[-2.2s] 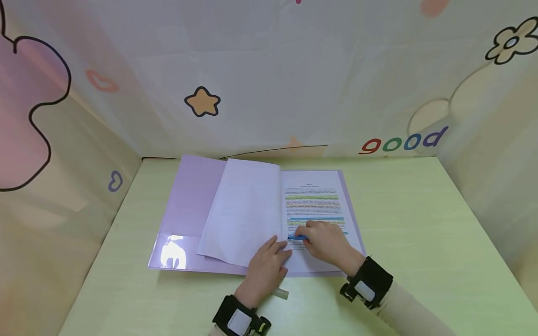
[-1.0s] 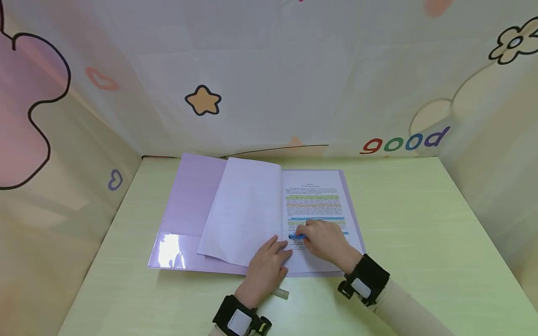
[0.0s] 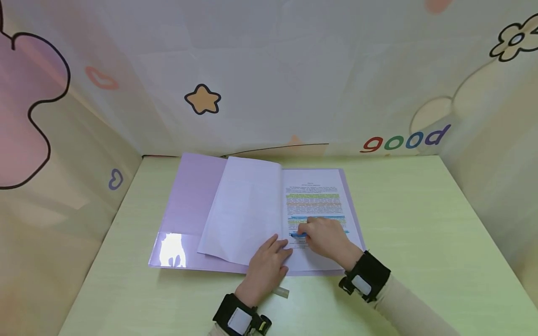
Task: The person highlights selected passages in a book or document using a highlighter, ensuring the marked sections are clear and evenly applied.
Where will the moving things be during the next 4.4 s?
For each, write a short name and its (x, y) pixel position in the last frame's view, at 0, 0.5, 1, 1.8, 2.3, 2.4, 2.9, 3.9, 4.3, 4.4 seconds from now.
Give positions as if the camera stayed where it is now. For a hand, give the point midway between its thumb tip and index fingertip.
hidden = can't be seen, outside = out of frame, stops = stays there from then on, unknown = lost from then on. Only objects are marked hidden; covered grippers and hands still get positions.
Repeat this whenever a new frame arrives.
blue highlighter: (303, 235) (308, 235) (313, 235) (319, 234) (321, 235) (321, 235) (322, 231) (326, 226) (330, 226) (331, 226)
right hand: (304, 230) (308, 230) (313, 229) (319, 231) (320, 230) (320, 230) (321, 227) (325, 223) (329, 223) (331, 224)

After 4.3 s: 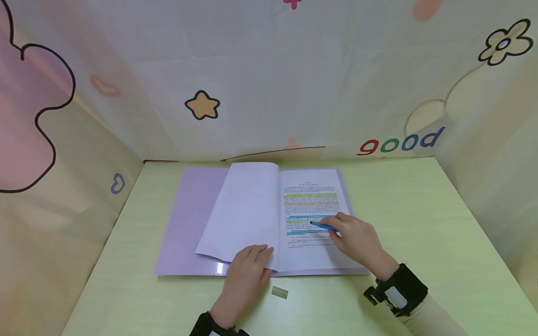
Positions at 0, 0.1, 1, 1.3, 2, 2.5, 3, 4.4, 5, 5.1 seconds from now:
purple folder with printed pages: (270, 220) (270, 220) (270, 220) (270, 221) (269, 221) (270, 218) (275, 217) (305, 214) (307, 209) (310, 209)
blue highlighter: (328, 227) (328, 226) (336, 227) (337, 228) (340, 228) (346, 226) (354, 224) (378, 218) (394, 211) (395, 212)
left hand: (274, 254) (264, 251) (172, 249) (172, 250) (168, 241) (173, 224) (197, 209) (288, 217) (329, 230) (332, 232)
right hand: (327, 224) (328, 224) (335, 224) (336, 224) (338, 225) (343, 223) (349, 221) (373, 215) (389, 208) (389, 208)

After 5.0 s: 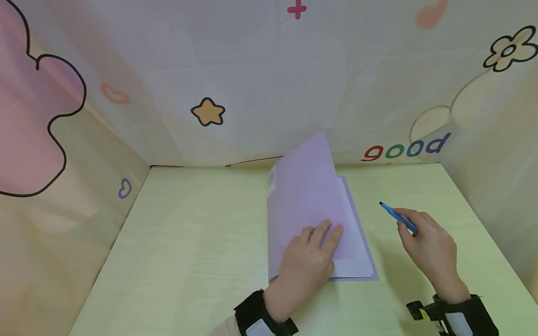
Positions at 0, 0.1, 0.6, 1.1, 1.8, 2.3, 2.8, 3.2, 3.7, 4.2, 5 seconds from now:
purple folder with printed pages: (311, 215) (314, 215) (318, 217) (320, 220) (318, 226) (313, 227) (305, 227) (301, 227) (296, 225) (296, 221) (294, 218)
blue highlighter: (399, 217) (400, 218) (404, 218) (401, 219) (393, 221) (384, 223) (376, 226) (376, 227) (371, 225) (375, 224) (384, 223)
left hand: (333, 236) (336, 238) (328, 251) (307, 238) (301, 241) (295, 243) (288, 243) (283, 243) (279, 241) (283, 240) (292, 279)
right hand: (393, 214) (394, 214) (396, 214) (393, 215) (386, 218) (379, 220) (370, 223) (371, 224) (367, 224) (370, 222) (377, 220)

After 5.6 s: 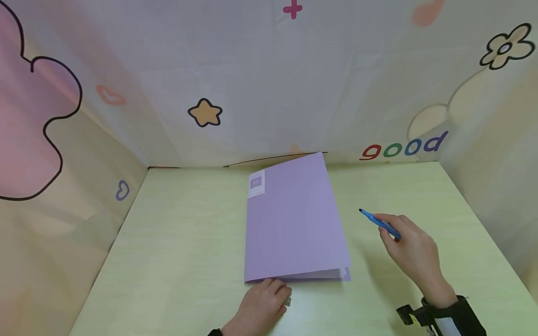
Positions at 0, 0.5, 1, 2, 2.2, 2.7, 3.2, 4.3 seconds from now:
blue highlighter: (381, 223) (379, 223) (377, 224) (357, 221) (348, 221) (330, 228) (319, 234) (316, 236)
translucent highlighter cap: (288, 301) (287, 301) (286, 300) (267, 248) (273, 243) (285, 233) (293, 231) (298, 235)
left hand: (290, 290) (288, 290) (285, 290) (270, 243) (275, 237) (287, 228) (295, 225) (300, 229)
right hand: (374, 220) (373, 220) (371, 221) (352, 220) (346, 219) (330, 226) (321, 231) (315, 232)

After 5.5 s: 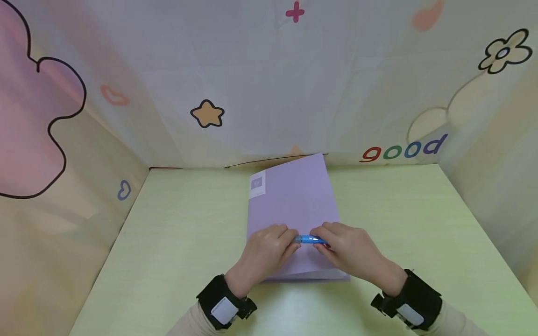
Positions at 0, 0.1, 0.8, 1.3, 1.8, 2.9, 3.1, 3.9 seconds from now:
blue highlighter: (310, 240) (309, 241) (307, 241) (310, 246) (308, 245) (360, 198) (363, 200) hidden
translucent highlighter cap: (296, 239) (296, 241) (295, 240) (298, 246) (294, 245) (348, 189) (353, 191) hidden
left hand: (300, 235) (299, 237) (297, 237) (302, 241) (300, 240) (298, 249) (298, 250) unknown
right hand: (314, 236) (313, 237) (310, 237) (311, 242) (312, 241) (360, 199) (364, 202) unknown

